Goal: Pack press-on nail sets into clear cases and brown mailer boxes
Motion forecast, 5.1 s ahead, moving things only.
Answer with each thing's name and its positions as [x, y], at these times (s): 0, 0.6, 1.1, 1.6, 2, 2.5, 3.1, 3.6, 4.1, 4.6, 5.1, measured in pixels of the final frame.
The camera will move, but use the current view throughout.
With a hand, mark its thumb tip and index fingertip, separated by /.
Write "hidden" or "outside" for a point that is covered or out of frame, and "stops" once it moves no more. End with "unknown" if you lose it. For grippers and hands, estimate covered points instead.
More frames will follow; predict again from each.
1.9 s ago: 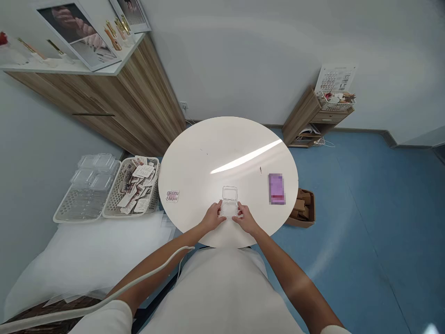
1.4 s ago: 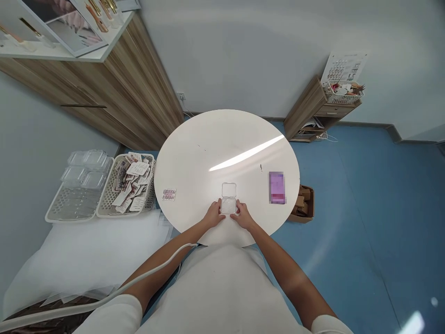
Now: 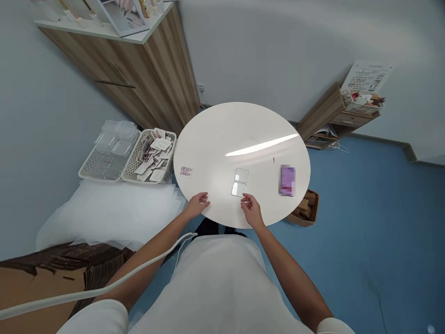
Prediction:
clear hinged plastic case: [240, 185] [240, 185] [240, 185] [240, 185] [240, 185] [240, 185] [240, 185] [240, 185] [239, 185] [234, 188] [223, 199]
pink press-on nail set card: [186, 171] [184, 171] [188, 173] [188, 173] [200, 179] [232, 196] [239, 189] [239, 189] [238, 191] [233, 194] [221, 205]
left hand: [210, 202]/[208, 194] [176, 179]/[182, 172] [179, 177]/[184, 170] [179, 179]/[185, 168] [190, 185]/[194, 172] [224, 202]/[228, 189] [231, 196]/[236, 184] [231, 196]/[235, 183] [232, 196]/[232, 188] [227, 196]/[225, 189] [211, 207]/[214, 196]
right hand: [243, 203]/[242, 195] [199, 187]/[199, 181] [191, 179]/[193, 169] [192, 181]/[194, 170] [202, 187]/[205, 173] [236, 205]/[238, 190] [242, 198]/[244, 185] [243, 198]/[245, 185] [244, 197]/[245, 187] [240, 195]/[241, 189] [234, 193]/[233, 187]

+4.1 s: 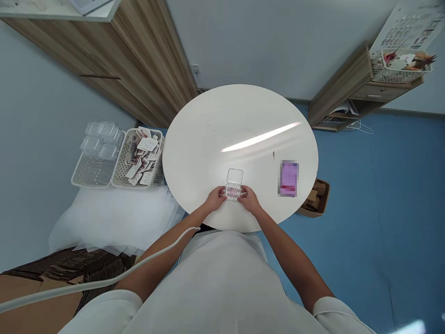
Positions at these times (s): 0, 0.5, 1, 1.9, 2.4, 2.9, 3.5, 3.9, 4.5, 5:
clear hinged plastic case: [234, 186] [223, 195] [206, 212] [197, 217] [201, 210] [204, 203] [176, 186] [176, 176] [176, 171] [176, 171]
pink press-on nail set card: [233, 192] [222, 200] [205, 218] [198, 219] [202, 209] [205, 203] [176, 186] [176, 176] [176, 171] [176, 171]
left hand: [226, 197]/[227, 189] [214, 204]/[215, 194] [192, 223]/[198, 207] [186, 224]/[193, 206] [193, 218]/[194, 222] [194, 217]/[197, 200] [174, 191]/[172, 182] [176, 188]/[171, 173] [172, 196]/[164, 180] [141, 225]/[131, 216]
right hand: [239, 199]/[241, 186] [231, 201]/[233, 192] [219, 205]/[219, 196] [205, 221]/[213, 209] [204, 218]/[215, 207] [209, 207]/[216, 199] [179, 196]/[186, 182] [178, 187]/[185, 173] [176, 194]/[182, 173] [151, 216]/[147, 205]

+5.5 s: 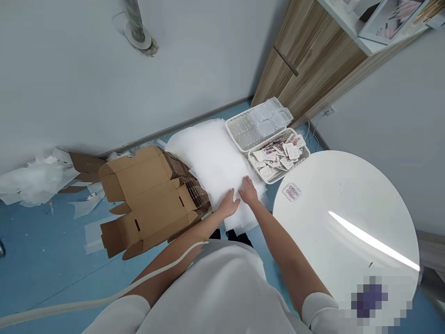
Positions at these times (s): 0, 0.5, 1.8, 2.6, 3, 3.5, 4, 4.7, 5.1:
clear hinged plastic case: [292, 192] [292, 192] [292, 192] [292, 192] [292, 192] [292, 192] [292, 192] [307, 220] [325, 264]
pink press-on nail set card: [292, 192] [292, 192] [292, 192] [292, 192] [292, 192] [292, 192] [292, 192] [307, 220] [325, 264]
white foam wrapping sheet: [217, 167] [217, 164] [300, 218] [313, 235] stops
left hand: [239, 200]/[234, 190] [230, 189]/[231, 190] [295, 242]/[282, 220] [305, 240]/[305, 229] [296, 256]/[306, 249] [297, 249]/[304, 237] [279, 199]/[280, 183] [285, 221]/[291, 209] [298, 257]/[306, 250]
right hand: [240, 192]/[243, 178] [230, 203]/[230, 190] [340, 262]/[340, 250] [311, 275]/[324, 265] [311, 272]/[321, 261] [317, 277]/[333, 268] [295, 220]/[301, 208] [317, 239]/[311, 227] [330, 283]/[323, 269]

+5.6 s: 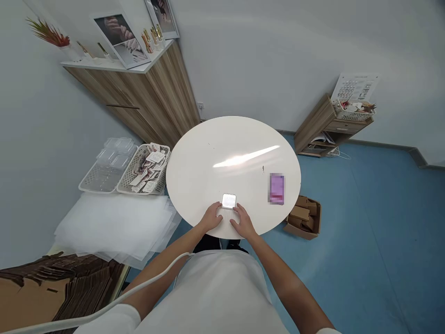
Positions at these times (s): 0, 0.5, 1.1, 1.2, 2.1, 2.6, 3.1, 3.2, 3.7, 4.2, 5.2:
white foam wrapping sheet: [232, 189] [232, 189] [231, 194] [232, 193] [230, 194] stops
left hand: [219, 217]/[222, 205] [217, 229]/[220, 215] [207, 219]/[212, 219] [208, 218]/[212, 218] [204, 213]/[206, 212] [213, 223]/[224, 212] [214, 227]/[221, 217] [214, 228]/[219, 219] [218, 215]/[221, 210] [215, 198]/[215, 200] [215, 216]/[220, 204]
right hand: [231, 221]/[232, 208] [231, 220]/[228, 220] [235, 238]/[237, 220] [241, 234]/[240, 223] [243, 215]/[243, 219] [233, 219]/[228, 217] [226, 228]/[224, 218] [224, 231]/[224, 221] [228, 214]/[228, 213] [232, 202]/[231, 200] [228, 219]/[226, 208]

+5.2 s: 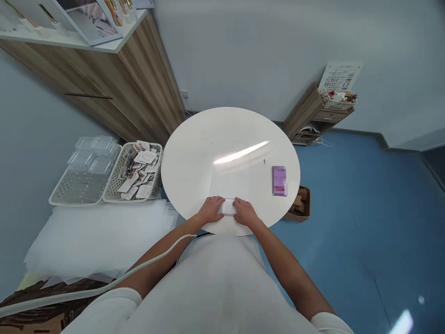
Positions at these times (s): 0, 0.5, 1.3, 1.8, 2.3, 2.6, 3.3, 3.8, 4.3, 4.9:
white foam wrapping sheet: [230, 192] [229, 204] [230, 197] [229, 198] [230, 204] [230, 199] [235, 194] [234, 195] [234, 195] [228, 191]
left hand: [223, 215]/[226, 202] [222, 232]/[226, 218] [214, 203]/[211, 199] [221, 215]/[226, 199] [225, 219]/[227, 211] [223, 209]/[219, 206] [226, 209]/[228, 197] [230, 207]/[236, 197] [235, 213]/[242, 202] [231, 213]/[236, 201]
right hand: [236, 216]/[233, 205] [234, 233]/[233, 219] [247, 207]/[248, 204] [233, 217]/[234, 202] [237, 224]/[237, 213] [239, 207]/[239, 208] [249, 202]/[255, 192] [244, 202]/[246, 195] [246, 196]/[247, 196] [237, 201]/[236, 194]

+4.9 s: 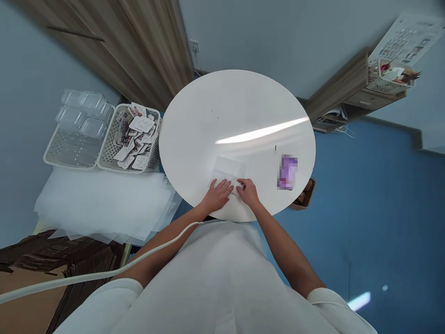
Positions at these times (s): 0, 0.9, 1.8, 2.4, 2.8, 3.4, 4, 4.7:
white foam wrapping sheet: [228, 176] [215, 183] [221, 184] stops
left hand: [228, 199]/[236, 188] [209, 193]/[207, 189] [215, 198]/[219, 190] [214, 199]/[216, 183] [212, 204]/[222, 187] [218, 193]/[216, 183] [214, 188]/[210, 186] [214, 190]/[213, 188]
right hand: [237, 188]/[237, 181] [220, 200]/[223, 188] [225, 193]/[223, 188] [221, 201]/[218, 185] [218, 202]/[217, 187] [227, 185]/[224, 182] [236, 202]/[237, 192] [226, 203]/[227, 189]

